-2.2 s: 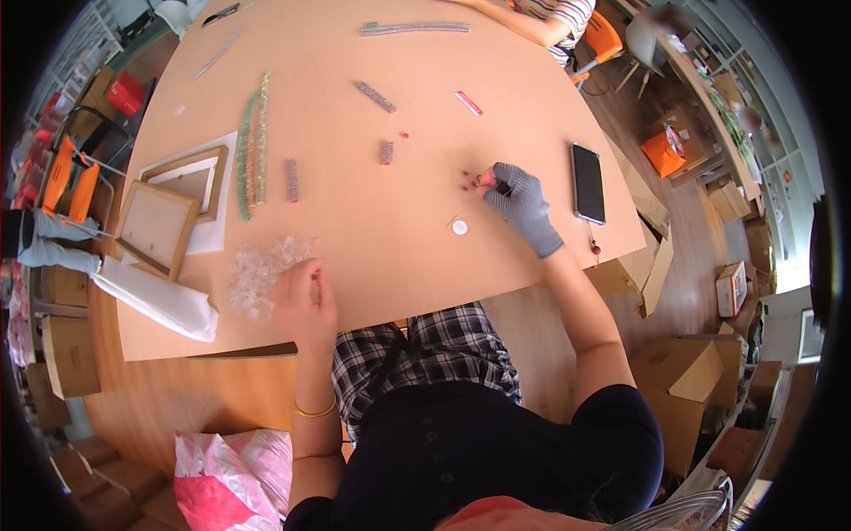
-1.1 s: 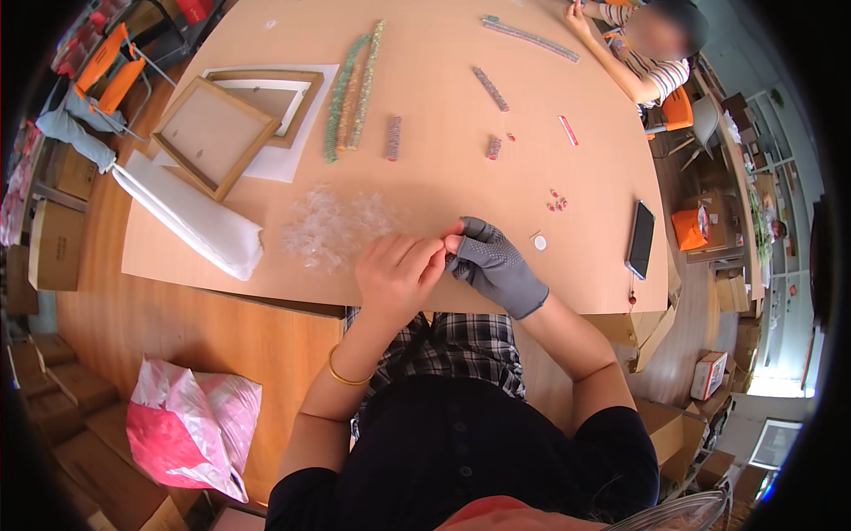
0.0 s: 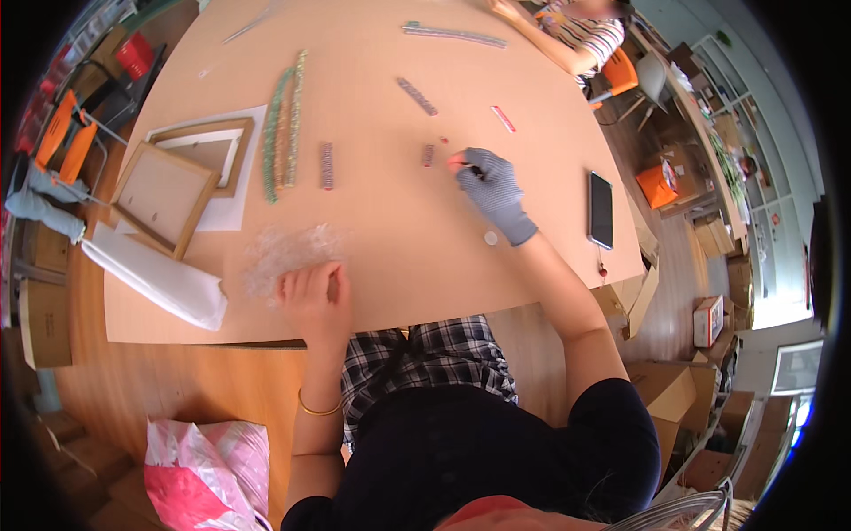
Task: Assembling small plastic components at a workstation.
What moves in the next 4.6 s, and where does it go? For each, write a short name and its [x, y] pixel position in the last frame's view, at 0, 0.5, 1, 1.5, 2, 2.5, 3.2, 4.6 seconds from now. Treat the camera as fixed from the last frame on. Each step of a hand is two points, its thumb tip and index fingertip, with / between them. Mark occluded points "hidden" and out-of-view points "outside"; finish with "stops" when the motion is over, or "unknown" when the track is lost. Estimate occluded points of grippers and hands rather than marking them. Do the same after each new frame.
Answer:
small red and clear component: hidden [509, 192] [430, 249] [393, 187] [347, 127] hidden hidden hidden
small red and clear component: hidden hidden hidden hidden hidden [505, 173] [412, 243] [348, 126]
left hand: [337, 270]/[335, 267] [343, 255]/[346, 249] [423, 260]/[422, 251] [369, 272]/[368, 272] [342, 271]/[341, 268] [325, 263]/[324, 258] [373, 245]/[372, 240] [351, 273]/[349, 269]
right hand: [458, 167]/[451, 162] [512, 195]/[511, 189] [440, 253]/[433, 248] [399, 186]/[393, 183] [347, 134]/[348, 137] [509, 176]/[506, 169] [417, 255]/[412, 246] [351, 126]/[348, 125]

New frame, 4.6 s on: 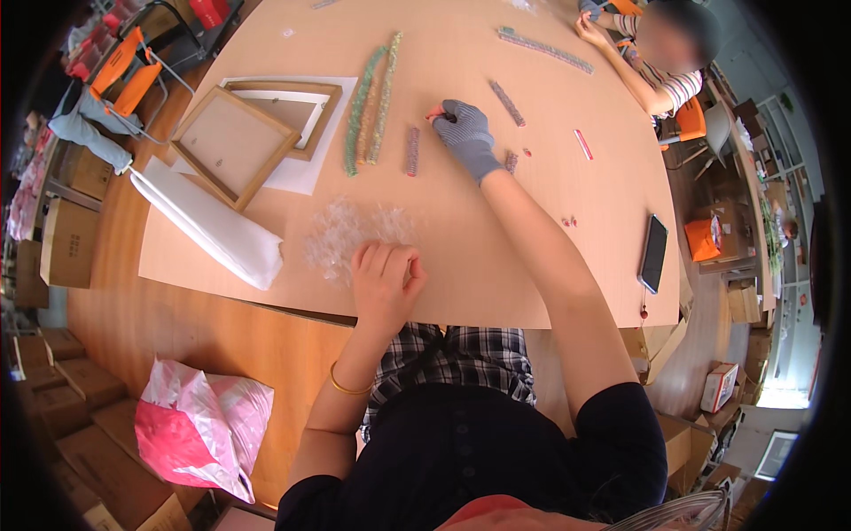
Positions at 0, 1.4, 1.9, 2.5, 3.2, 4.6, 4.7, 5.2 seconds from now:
small red and clear component: hidden [511, 249] [492, 257] [453, 248] [413, 122] hidden hidden hidden
small red and clear component: hidden [565, 221] [565, 221] [565, 221] [565, 221] [489, 258] [485, 258] [458, 259]
left hand: [413, 262]/[414, 257] [503, 264]/[504, 258] [479, 264]/[477, 258] [447, 266]/[440, 259] [412, 262]/[413, 258] [472, 268]/[475, 253] [472, 268]/[476, 255] [444, 266]/[447, 260]
right hand: [433, 118]/[429, 116] [520, 251]/[517, 243] [487, 274]/[496, 265] [462, 244]/[458, 238] [414, 121]/[416, 123] [486, 272]/[478, 260] [484, 270]/[474, 258] [461, 266]/[451, 259]

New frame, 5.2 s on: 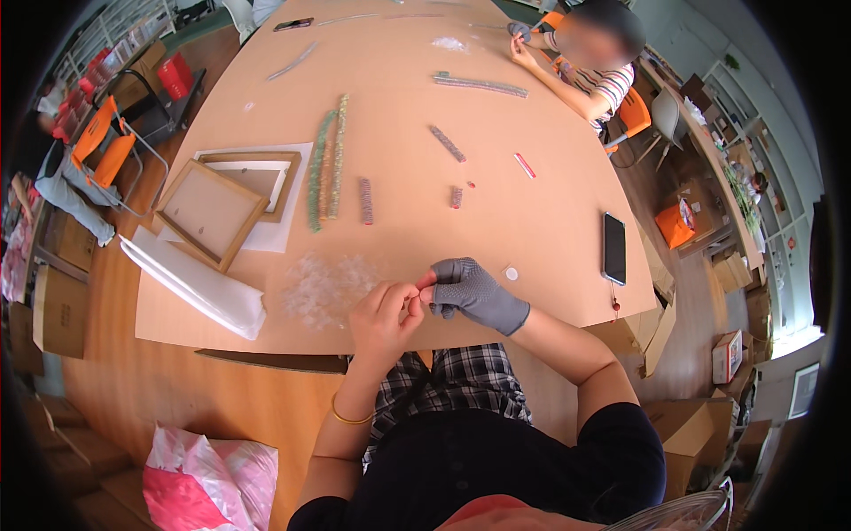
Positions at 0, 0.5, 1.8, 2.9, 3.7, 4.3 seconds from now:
white round disc on clear square base: [511, 273] hidden [507, 271] [529, 255] [515, 261] [508, 261]
small red and clear component: [420, 291] [413, 189] hidden hidden hidden hidden
small red and clear component: [471, 185] [471, 185] [471, 185] hidden [504, 271] [501, 271]
left hand: [410, 299]/[410, 293] [376, 303]/[373, 298] [382, 272]/[377, 251] [478, 273]/[485, 267] [486, 277]/[488, 275] [485, 283]/[485, 280]
right hand: [423, 295]/[415, 292] [416, 193]/[416, 192] [502, 282]/[506, 267] [520, 255]/[520, 257] [506, 264]/[510, 269] [501, 265]/[505, 272]

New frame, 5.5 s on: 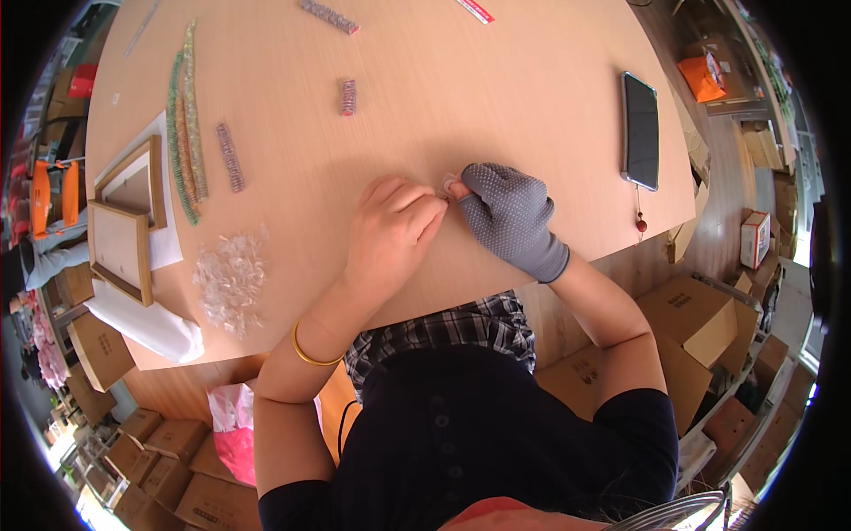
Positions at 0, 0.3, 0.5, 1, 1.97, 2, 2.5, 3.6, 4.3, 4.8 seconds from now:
white round disc on clear square base: [452, 186] [451, 185] [452, 185] [452, 189] [468, 161] [467, 159] [495, 124] [477, 133] [441, 177] [442, 179]
small red and clear component: [447, 199] [447, 199] [448, 199] [446, 199] [447, 197] [446, 197] hidden hidden [508, 121] [508, 121]
left hand: [438, 210]/[436, 209] [437, 210]/[437, 209] [439, 211]/[434, 212] [439, 211]/[436, 212] [439, 206]/[435, 207] [439, 206]/[434, 206] [358, 109]/[338, 102] [444, 190]/[437, 182] [429, 203]/[428, 197] [434, 207]/[428, 207]
right hand: [456, 189]/[464, 187] [458, 191]/[463, 187] [458, 192]/[463, 188] [456, 186]/[474, 197] [463, 174]/[469, 175] [466, 165]/[472, 168] [503, 124]/[505, 130] [480, 134]/[487, 139] [443, 176]/[458, 179] [444, 175]/[463, 185]

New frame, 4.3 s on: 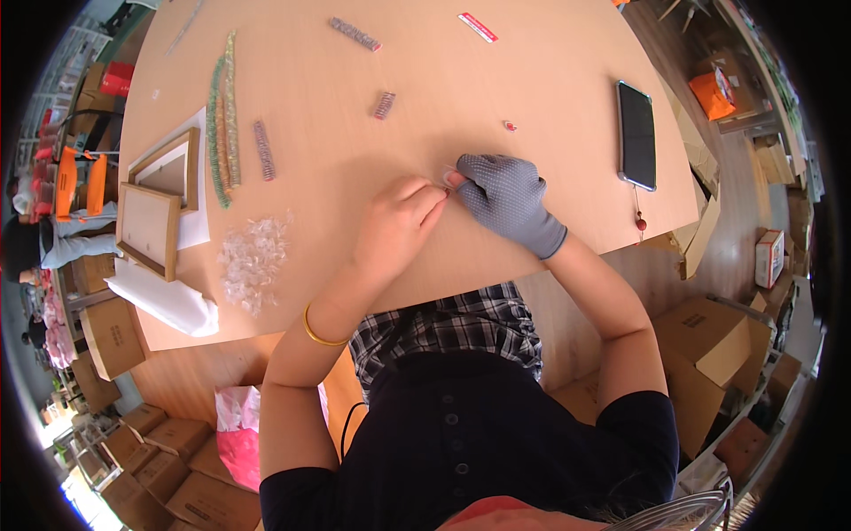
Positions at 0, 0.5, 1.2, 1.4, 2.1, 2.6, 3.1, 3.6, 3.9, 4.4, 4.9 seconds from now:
white round disc on clear square base: [451, 177] [451, 179] [451, 185] [453, 181] [458, 168] [499, 127] [463, 155] [452, 175] [450, 180] stops
short stack of red and clear components: [384, 105] [384, 105] [384, 105] [384, 105] [384, 105] [371, 107] [364, 112] stops
small red and clear component: [447, 190] [445, 185] [444, 187] [444, 185] hidden hidden hidden [488, 139] stops
left hand: [440, 201]/[439, 195] [444, 205]/[438, 204] [444, 207]/[436, 208] [442, 206]/[435, 209] [439, 193]/[432, 185] [380, 118]/[370, 118] [436, 186]/[431, 178] [436, 194]/[436, 189] [437, 198]/[435, 194] [438, 204]/[435, 201] [440, 203]/[435, 202]
right hand: [452, 176]/[466, 180] [453, 175]/[470, 184] [455, 184]/[466, 189] [458, 179]/[467, 186] [464, 168]/[466, 169] [504, 126]/[511, 139] [470, 155]/[476, 159] [452, 172]/[465, 176] [451, 176]/[466, 181] [453, 184]/[462, 181] [455, 186]/[459, 180]

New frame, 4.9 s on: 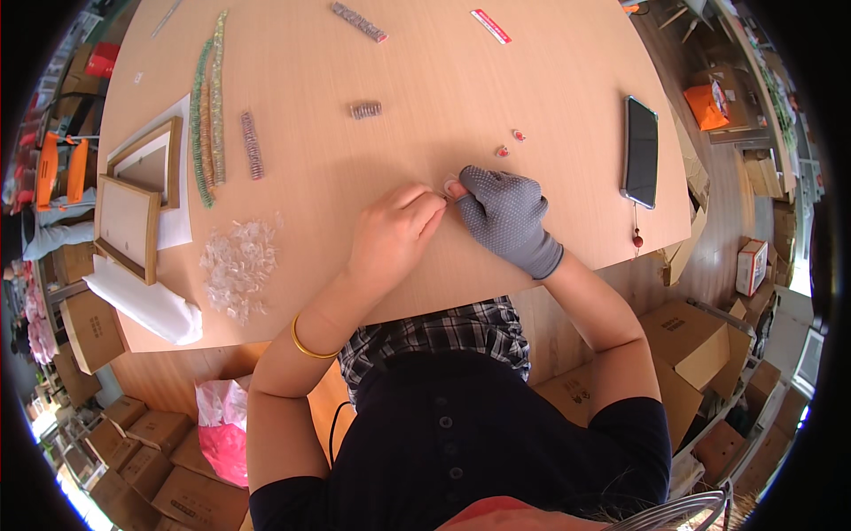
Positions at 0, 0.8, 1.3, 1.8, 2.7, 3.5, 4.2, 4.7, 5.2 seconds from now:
white round disc on clear square base: [452, 190] [450, 192] [452, 185] [490, 141] [485, 144] [483, 152] [458, 177] stops
small red and clear component: [447, 200] [445, 201] [440, 194] hidden hidden hidden [502, 150] stops
small red and clear component: hidden hidden hidden hidden hidden [440, 174] [448, 186] [453, 191] [453, 192]
left hand: [440, 210]/[435, 209] [439, 209]/[434, 209] [436, 197]/[431, 185] [357, 115]/[349, 104] [446, 190]/[449, 185] [439, 182]/[437, 162] [440, 194]/[436, 186] [444, 201]/[444, 197] [443, 203]/[443, 199]
right hand: [456, 192]/[461, 187] [455, 186]/[470, 196] [459, 185]/[461, 188] [498, 140]/[499, 149] [488, 145]/[491, 150] [489, 154]/[490, 152] [462, 172]/[474, 181] [461, 176]/[474, 184] [460, 174]/[476, 189]

